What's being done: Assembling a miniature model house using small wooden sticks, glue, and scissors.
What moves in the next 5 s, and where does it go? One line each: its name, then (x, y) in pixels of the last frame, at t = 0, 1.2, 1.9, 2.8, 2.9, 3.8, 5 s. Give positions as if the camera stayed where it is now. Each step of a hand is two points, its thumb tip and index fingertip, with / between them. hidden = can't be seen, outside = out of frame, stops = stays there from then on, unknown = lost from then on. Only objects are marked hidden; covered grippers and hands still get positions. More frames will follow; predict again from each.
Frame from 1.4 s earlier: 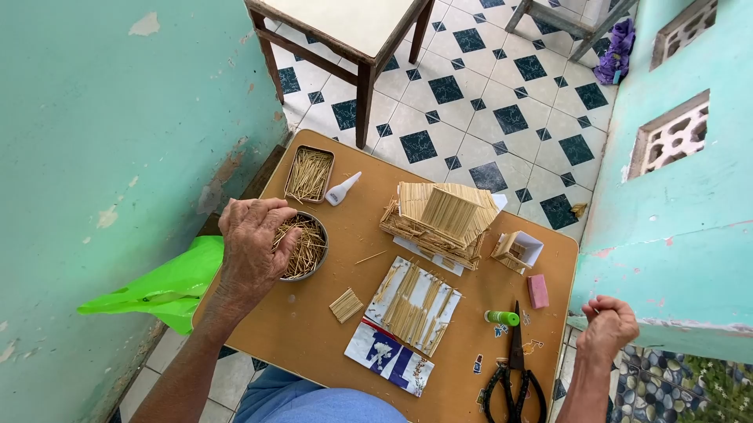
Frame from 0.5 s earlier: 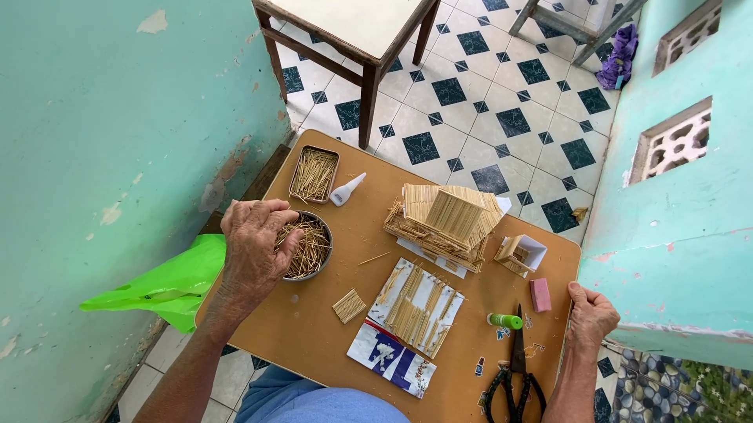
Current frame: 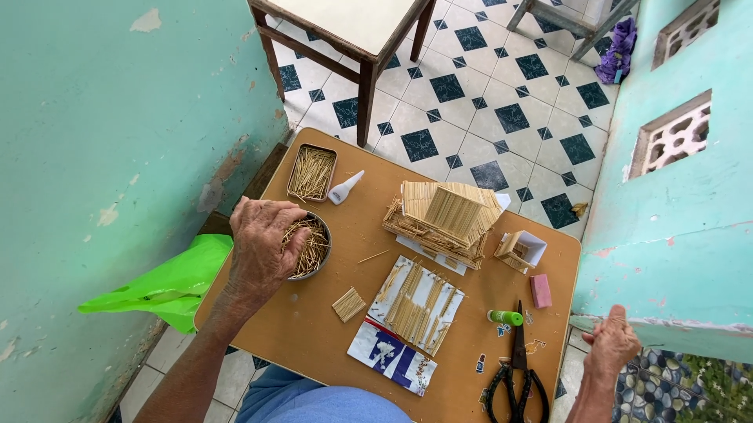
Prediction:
left hand: (308, 230)/(303, 211) (337, 246)/(335, 223) (339, 252)/(337, 231) (344, 256)/(343, 237) (348, 258)/(347, 239) (414, 351)/(445, 250) (296, 233)/(301, 224)
right hand: (619, 307)/(607, 319) (612, 349)/(606, 350) (602, 361)/(596, 356) (612, 365)/(596, 367) (621, 372)/(610, 370) (433, 359)/(473, 275) (310, 239)/(314, 226)

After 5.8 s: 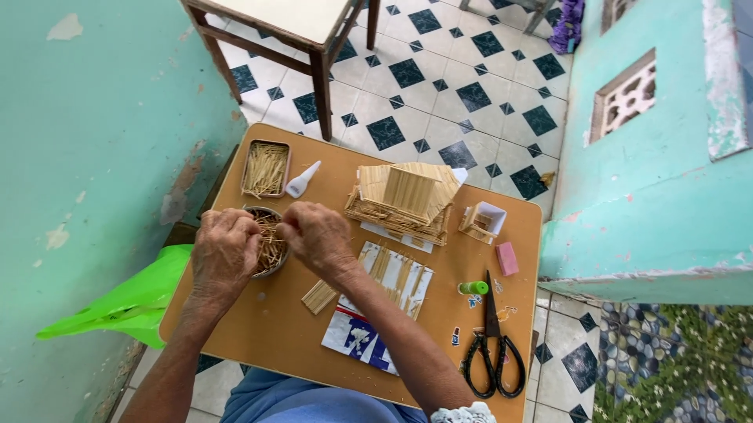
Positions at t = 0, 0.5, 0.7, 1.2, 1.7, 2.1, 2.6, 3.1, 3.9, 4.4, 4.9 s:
thin wooden stick: (273, 226) (297, 233) (297, 237) (283, 248) (269, 261) (274, 270) (275, 271) (284, 266) (362, 231) (400, 242) (436, 266)
thin wooden stick: hidden hidden hidden hidden hidden hidden hidden hidden (360, 223) (396, 240) (431, 263)
left hand: (258, 238)/(257, 235) (256, 227)/(252, 231) (253, 226)/(253, 233) (252, 224)/(248, 228) (249, 221)/(245, 228) (250, 214)/(255, 221) (248, 226)/(250, 224) (266, 221)/(270, 222) (369, 229)/(367, 227) (403, 253)/(399, 250) (444, 277)/(437, 277)
right hand: (283, 229)/(289, 229) (306, 223)/(313, 228) (301, 224)/(307, 228) (269, 225)/(271, 217) (252, 244)/(255, 241) (255, 239)/(257, 237) (262, 242)/(265, 240) (274, 238)/(280, 235) (359, 216)/(368, 210) (404, 233)/(412, 222) (432, 259)/(439, 249)

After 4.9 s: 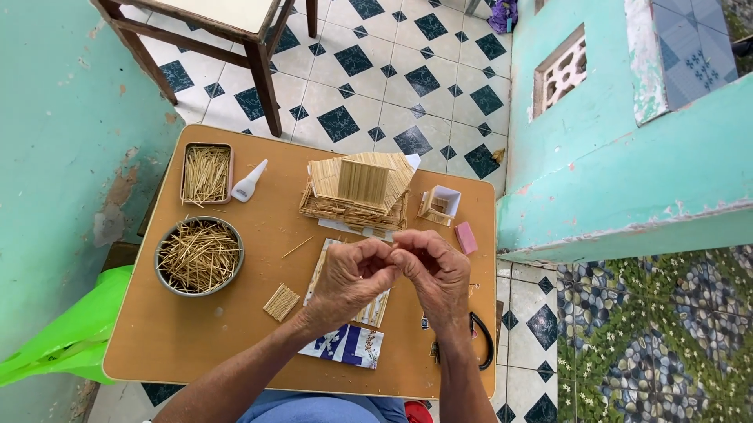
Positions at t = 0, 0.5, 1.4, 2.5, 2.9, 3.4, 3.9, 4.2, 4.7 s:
thin wooden stick: (393, 256) (430, 278) hidden (406, 330) (406, 330) hidden hidden hidden hidden
thin wooden stick: (389, 253) (403, 268) (391, 264) (416, 281) (403, 285) (388, 280) stops
left hand: (403, 265)/(397, 266) (402, 270)/(402, 273) (390, 268)/(389, 270) (408, 282)/(409, 286) (384, 276)/(389, 276) (359, 284)/(371, 286) stops
right hand: (389, 250)/(395, 238) (438, 268)/(434, 267) (394, 311)/(398, 309) (432, 282)/(429, 282) (412, 285)/(416, 282) (397, 281)/(400, 280) stops

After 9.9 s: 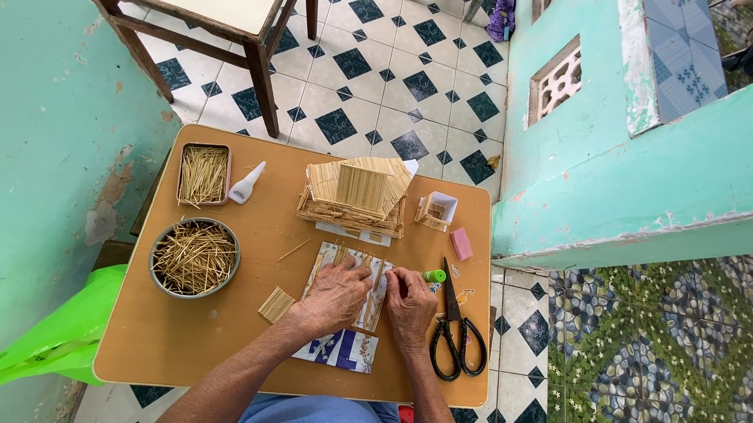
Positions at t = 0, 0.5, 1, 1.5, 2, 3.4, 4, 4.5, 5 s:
thin wooden stick: hidden hidden hidden (381, 276) (303, 254) (165, 246) (251, 244) (253, 255) (255, 248)
thin wooden stick: hidden hidden hidden hidden hidden (201, 226) (269, 239) (257, 240) (255, 242)
left hand: (359, 296)/(364, 292) (358, 296)/(363, 294) (358, 294)/(364, 290) (373, 275)/(379, 273) (307, 257)/(303, 258) (146, 230)/(146, 224) (263, 252)/(250, 231) (261, 255)/(240, 226) (265, 252)/(237, 219)
right hand: (389, 272)/(393, 273) (389, 274)/(392, 277) (417, 283)/(418, 285) (385, 282)/(384, 273) (308, 255)/(306, 258) (208, 222)/(202, 221) (266, 239)/(269, 219) (251, 244)/(254, 228) (243, 242)/(250, 235)

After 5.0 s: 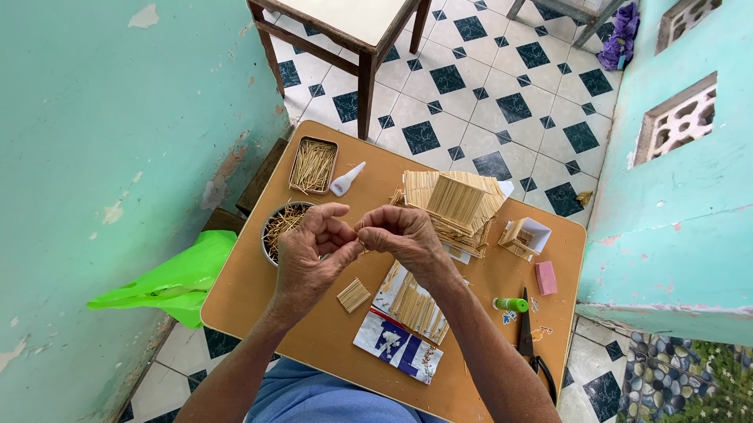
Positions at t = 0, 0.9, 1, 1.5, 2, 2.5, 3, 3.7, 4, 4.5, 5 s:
thin wooden stick: (356, 239) (358, 252) (357, 253) (366, 255) (375, 264) (324, 249) hidden hidden hidden hidden hidden
thin wooden stick: (358, 233) (362, 237) (361, 239) (379, 239) (397, 273) (363, 255) hidden hidden hidden hidden hidden
left hand: (364, 244)/(346, 209) (351, 250)/(358, 248) (354, 250)/(361, 248) (361, 258)/(360, 263) (367, 270)/(367, 281) (319, 256)/(318, 263) (314, 256)/(301, 266) (277, 231)/(271, 240) (270, 231)/(269, 233) (285, 231)/(280, 231) (281, 229)/(280, 229)
right hand: (349, 231)/(353, 226) (358, 224)/(361, 223) (354, 225)/(359, 224) (377, 242)/(380, 239) (402, 272)/(401, 275) (364, 254)/(367, 254) (344, 230)/(345, 228) (323, 209)/(326, 208) stops

